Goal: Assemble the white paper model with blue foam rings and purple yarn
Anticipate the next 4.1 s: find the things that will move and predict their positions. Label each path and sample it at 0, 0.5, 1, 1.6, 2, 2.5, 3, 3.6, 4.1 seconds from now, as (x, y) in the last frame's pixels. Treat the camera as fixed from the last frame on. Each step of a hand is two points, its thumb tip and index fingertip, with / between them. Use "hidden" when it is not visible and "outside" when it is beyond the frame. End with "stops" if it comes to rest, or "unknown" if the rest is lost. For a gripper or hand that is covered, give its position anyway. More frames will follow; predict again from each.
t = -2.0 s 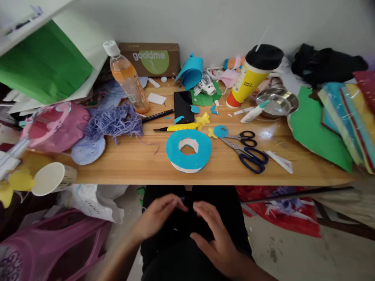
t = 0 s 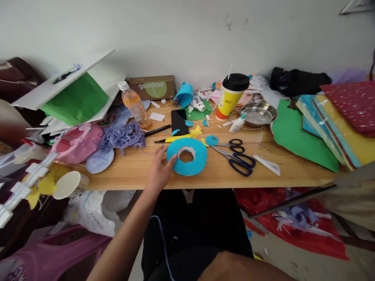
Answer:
white paper model with blue foam rings: (187, 157) (173, 185) (172, 239) (200, 265) (197, 263) (193, 255) (198, 249) (196, 231) (200, 232)
strand of purple yarn: (208, 228) (239, 279) outside hidden hidden hidden hidden hidden (207, 226)
left hand: (176, 156)/(172, 148) (164, 203)/(158, 199) (161, 265)/(149, 251) outside/(179, 225) outside/(178, 223) outside/(161, 249) outside/(190, 251) (185, 252)/(195, 231) (184, 253)/(195, 233)

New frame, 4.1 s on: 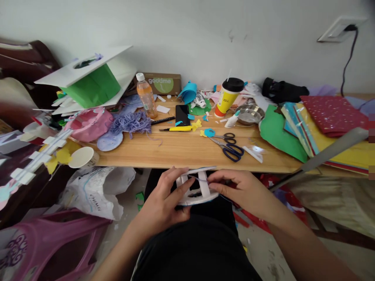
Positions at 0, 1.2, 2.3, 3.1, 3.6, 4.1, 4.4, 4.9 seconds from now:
white paper model with blue foam rings: (197, 186) (201, 192) (203, 197) (200, 193) (201, 195) (202, 197) stops
strand of purple yarn: (203, 180) hidden (210, 205) (215, 192) (209, 201) (209, 203) stops
left hand: (184, 199)/(194, 181) (190, 211)/(191, 200) (194, 220)/(203, 202) (185, 208)/(198, 196) (189, 211)/(201, 201) (190, 213)/(201, 201) (188, 212)/(201, 202) (187, 213)/(204, 204)
right hand: (210, 184)/(205, 182) (209, 190)/(198, 188) (221, 196)/(208, 200) (234, 194)/(226, 190) (216, 195)/(200, 188) (211, 200)/(198, 192) (213, 199)/(201, 191) (214, 200)/(199, 192)

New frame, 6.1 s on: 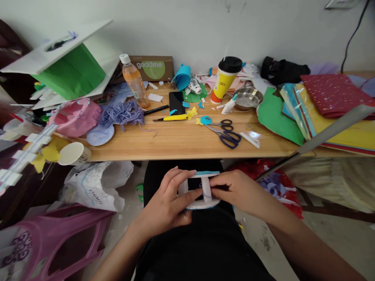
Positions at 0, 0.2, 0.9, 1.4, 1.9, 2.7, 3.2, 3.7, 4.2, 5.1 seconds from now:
white paper model with blue foam rings: (200, 190) (196, 186) (196, 185) (199, 185) (198, 188) (205, 184) (201, 187) (203, 188) (203, 188) (198, 186)
strand of purple yarn: (207, 196) (205, 189) (210, 190) (204, 187) (201, 187) (205, 185) (204, 188) (204, 188) (202, 188) (201, 184)
left hand: (188, 206)/(201, 191) (181, 201)/(196, 187) (183, 200)/(197, 188) (187, 201)/(197, 188) (188, 204)/(193, 194) (184, 198)/(198, 182) (185, 200)/(193, 190) (181, 200)/(199, 187) (181, 200)/(198, 188) (179, 197)/(194, 182)
right hand: (208, 192)/(201, 197) (211, 187)/(206, 190) (234, 194)/(228, 198) (230, 183)/(208, 182) (220, 186)/(208, 189) (220, 186)/(213, 184) (220, 190)/(213, 188) (221, 196)/(213, 193) (218, 196)/(205, 190) (225, 189)/(213, 177)

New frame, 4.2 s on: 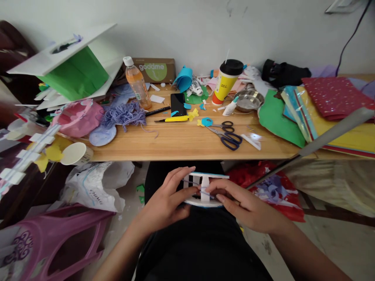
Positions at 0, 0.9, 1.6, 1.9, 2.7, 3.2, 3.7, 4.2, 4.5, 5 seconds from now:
left hand: (182, 201)/(199, 189) (180, 198)/(196, 183) (177, 198)/(195, 185) (179, 200)/(198, 185) (179, 198)/(198, 186) (185, 203)/(196, 195) (189, 203)/(192, 194) (186, 199)/(194, 185) (197, 209)/(197, 182) (196, 208)/(202, 189)
right hand: (219, 197)/(206, 191) (226, 190)/(215, 179) (217, 190)/(207, 189) (213, 200)/(203, 194) (232, 198)/(226, 198) (226, 199)/(209, 194) (221, 203)/(214, 196) (228, 198)/(216, 188) (209, 204)/(200, 190) (237, 201)/(223, 192)

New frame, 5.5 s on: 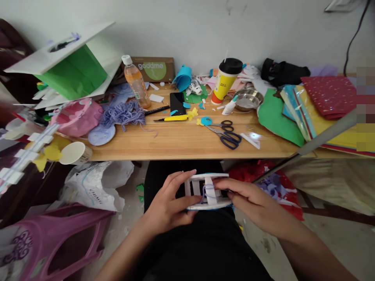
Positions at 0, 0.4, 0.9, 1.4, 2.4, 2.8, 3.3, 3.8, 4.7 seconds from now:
left hand: (195, 208)/(202, 200) (196, 206)/(203, 198) (196, 206)/(205, 195) (188, 204)/(206, 183) (192, 205)/(206, 190) (193, 203)/(206, 181) (193, 205)/(206, 183) (196, 207)/(209, 187) (195, 204)/(208, 185)
right hand: (230, 193)/(210, 190) (221, 193)/(207, 193) (216, 191)/(210, 188) (220, 187)/(217, 187) (222, 192)/(219, 194) (234, 186)/(224, 175) (219, 193)/(214, 188) (221, 192)/(220, 195) (222, 189)/(218, 187)

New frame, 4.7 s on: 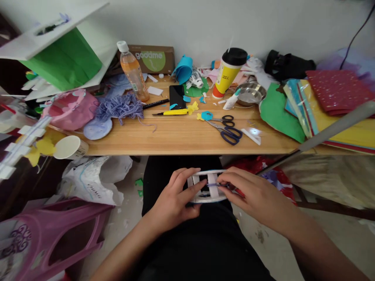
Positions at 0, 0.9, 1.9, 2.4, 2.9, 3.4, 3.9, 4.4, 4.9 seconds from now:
white paper model with blue foam rings: (207, 187) (209, 186) (206, 185) (208, 186) (211, 188) (211, 187) (211, 188) (211, 190) (209, 197)
strand of purple yarn: (214, 185) hidden (213, 187) (211, 189) (214, 190) (214, 189) (208, 178) (213, 176) (209, 180)
left hand: (194, 199)/(208, 181) (199, 201)/(215, 184) (194, 197)/(208, 186) (190, 197)/(205, 182) (195, 199)/(211, 189) (199, 202)/(212, 187) (196, 192)/(203, 173) (193, 192)/(201, 176) (192, 202)/(190, 178)
right hand: (223, 185)/(218, 183) (226, 191)/(219, 194) (228, 192)/(221, 191) (227, 185)/(213, 187) (225, 193)/(206, 190) (218, 190)/(206, 198) (231, 165)/(225, 175) (203, 160)/(197, 167) (194, 182)/(179, 171)

